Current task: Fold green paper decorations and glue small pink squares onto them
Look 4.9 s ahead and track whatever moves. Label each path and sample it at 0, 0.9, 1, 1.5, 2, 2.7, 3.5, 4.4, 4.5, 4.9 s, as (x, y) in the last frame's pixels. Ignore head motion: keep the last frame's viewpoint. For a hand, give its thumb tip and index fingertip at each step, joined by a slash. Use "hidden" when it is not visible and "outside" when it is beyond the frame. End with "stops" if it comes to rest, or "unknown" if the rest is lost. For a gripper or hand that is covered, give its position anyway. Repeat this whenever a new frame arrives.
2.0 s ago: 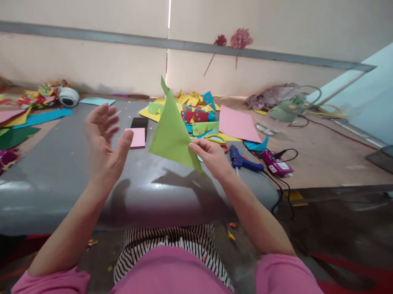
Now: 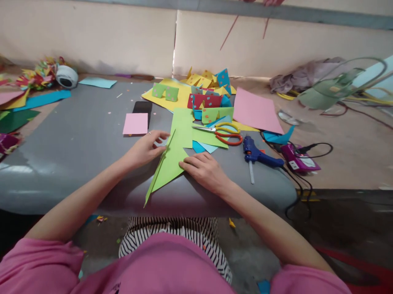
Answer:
folded green paper triangle: (168, 165) (173, 168) (173, 167) (174, 158) (174, 157) (177, 160) (179, 159) stops
left hand: (166, 147)/(170, 140) (161, 175)/(169, 175) (160, 173)/(168, 173) (168, 154)/(165, 153) (172, 150)/(168, 145) (173, 151)/(170, 145) (174, 149)/(172, 137) (175, 150)/(173, 131) (175, 150)/(172, 131) (177, 150)/(174, 127)
right hand: (187, 166)/(180, 165) (186, 174)/(184, 172) (187, 173)/(185, 172) (185, 163)/(188, 164) (185, 163)/(185, 161) (175, 146)/(176, 142) (178, 135)/(179, 130) (173, 137)/(177, 134) (177, 136)/(181, 132) (174, 138)/(177, 136)

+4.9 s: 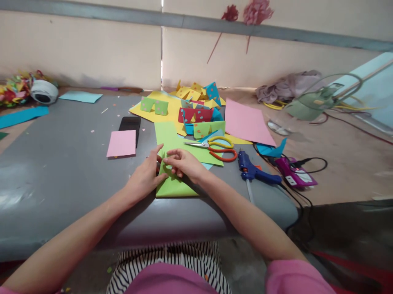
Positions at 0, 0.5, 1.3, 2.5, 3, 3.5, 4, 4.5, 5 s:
folded green paper triangle: (173, 184) (174, 184) (174, 187) (170, 193) (174, 190) stops
left hand: (166, 172)/(162, 146) (166, 170)/(162, 159) (167, 174)/(167, 156) (175, 172)/(172, 171) (177, 174)/(171, 174) (174, 169)/(166, 171) (176, 172)/(168, 173) (178, 170)/(170, 167) (178, 167)/(171, 172)
right hand: (163, 159)/(166, 155) (170, 162)/(169, 158) (170, 162)/(172, 151) (178, 163)/(177, 158) (175, 156)/(178, 141) (173, 154)/(177, 149) (169, 157)/(179, 154) (170, 156)/(180, 149) (164, 161)/(176, 166)

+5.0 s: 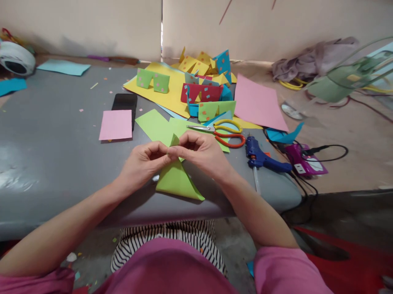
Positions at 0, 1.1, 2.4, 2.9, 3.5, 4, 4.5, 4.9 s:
folded green paper triangle: (176, 180) (188, 162) (170, 149) (164, 145) (163, 147) (176, 109) (158, 108) (151, 124)
left hand: (182, 154)/(173, 158) (185, 165)/(185, 155) (166, 136)/(164, 135) (162, 132)/(163, 130) (163, 131)/(163, 136) (175, 153)/(184, 141) (166, 135)/(183, 136) (165, 132)/(172, 136)
right hand: (166, 146)/(179, 152) (188, 125)/(199, 134) (186, 160)/(191, 154) (187, 154)/(191, 157) (186, 165)/(192, 176) (178, 148)/(183, 160) (167, 148)/(174, 161) (169, 157)/(174, 170)

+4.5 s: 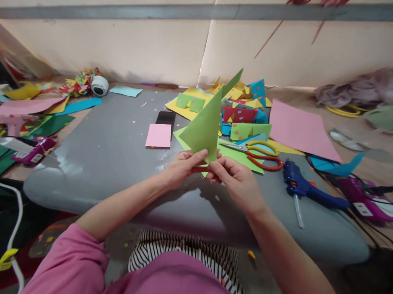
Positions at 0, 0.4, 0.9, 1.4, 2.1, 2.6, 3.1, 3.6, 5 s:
folded green paper triangle: (204, 129) (195, 140) (194, 140) (206, 149) (209, 168) (218, 159) (217, 155) (216, 156) (205, 154)
left hand: (212, 150)/(222, 153) (209, 148)/(211, 152) (206, 146)/(200, 147) (209, 149)/(206, 150) (214, 160)/(209, 162) (203, 142)/(193, 147) (203, 143)/(194, 143) (201, 143)/(192, 144) (222, 171)/(215, 168)
right hand: (209, 161)/(210, 174) (207, 170)/(209, 182) (206, 173)/(211, 186) (209, 168)/(215, 184) (211, 173)/(217, 184) (231, 165)/(238, 169) (218, 163)/(216, 171) (239, 158)/(230, 173) (218, 166)/(217, 173)

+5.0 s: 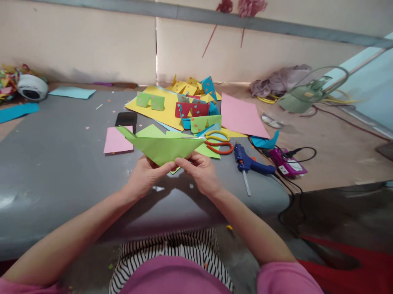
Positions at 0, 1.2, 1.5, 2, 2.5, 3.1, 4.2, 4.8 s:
folded green paper triangle: (163, 149) (176, 149) (170, 147) (166, 149) (185, 151) (169, 157) (162, 157) (162, 154)
scissors with red and yellow handles: (212, 142) (212, 142) (212, 142) (212, 142) (212, 142) (212, 142) (236, 191) (217, 210)
left hand: (179, 162)/(175, 160) (156, 139)/(162, 138) (179, 164)/(179, 160) (178, 165)/(175, 167) (171, 156)/(174, 146) (157, 162)/(159, 151) (161, 149)/(162, 145) (145, 158)/(139, 150)
right hand: (175, 159)/(178, 165) (189, 153)/(194, 161) (182, 155)/(187, 161) (218, 134)/(215, 141) (192, 162)/(189, 160) (193, 154)/(192, 156) (242, 194)/(219, 194) (232, 215)/(200, 217)

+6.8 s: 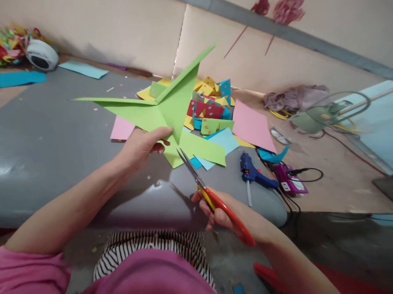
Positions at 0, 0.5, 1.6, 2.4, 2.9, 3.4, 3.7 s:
folded green paper triangle: (161, 113) (164, 112) (164, 115) (164, 115) (164, 117) (165, 119) (165, 121)
scissors with red and yellow handles: (206, 189) (205, 185) (198, 179) (198, 178) (197, 177) (199, 178) (200, 179)
left hand: (174, 128)/(166, 132) (178, 132)/(172, 135) (177, 136)/(173, 141) (175, 139)/(172, 146) (177, 138)/(173, 144) (177, 141)/(175, 142) (177, 142)/(175, 140)
right hand: (212, 209)/(195, 205) (209, 199)/(193, 202) (197, 189)/(196, 199) (196, 189)/(195, 199) (192, 187)/(190, 196) unknown

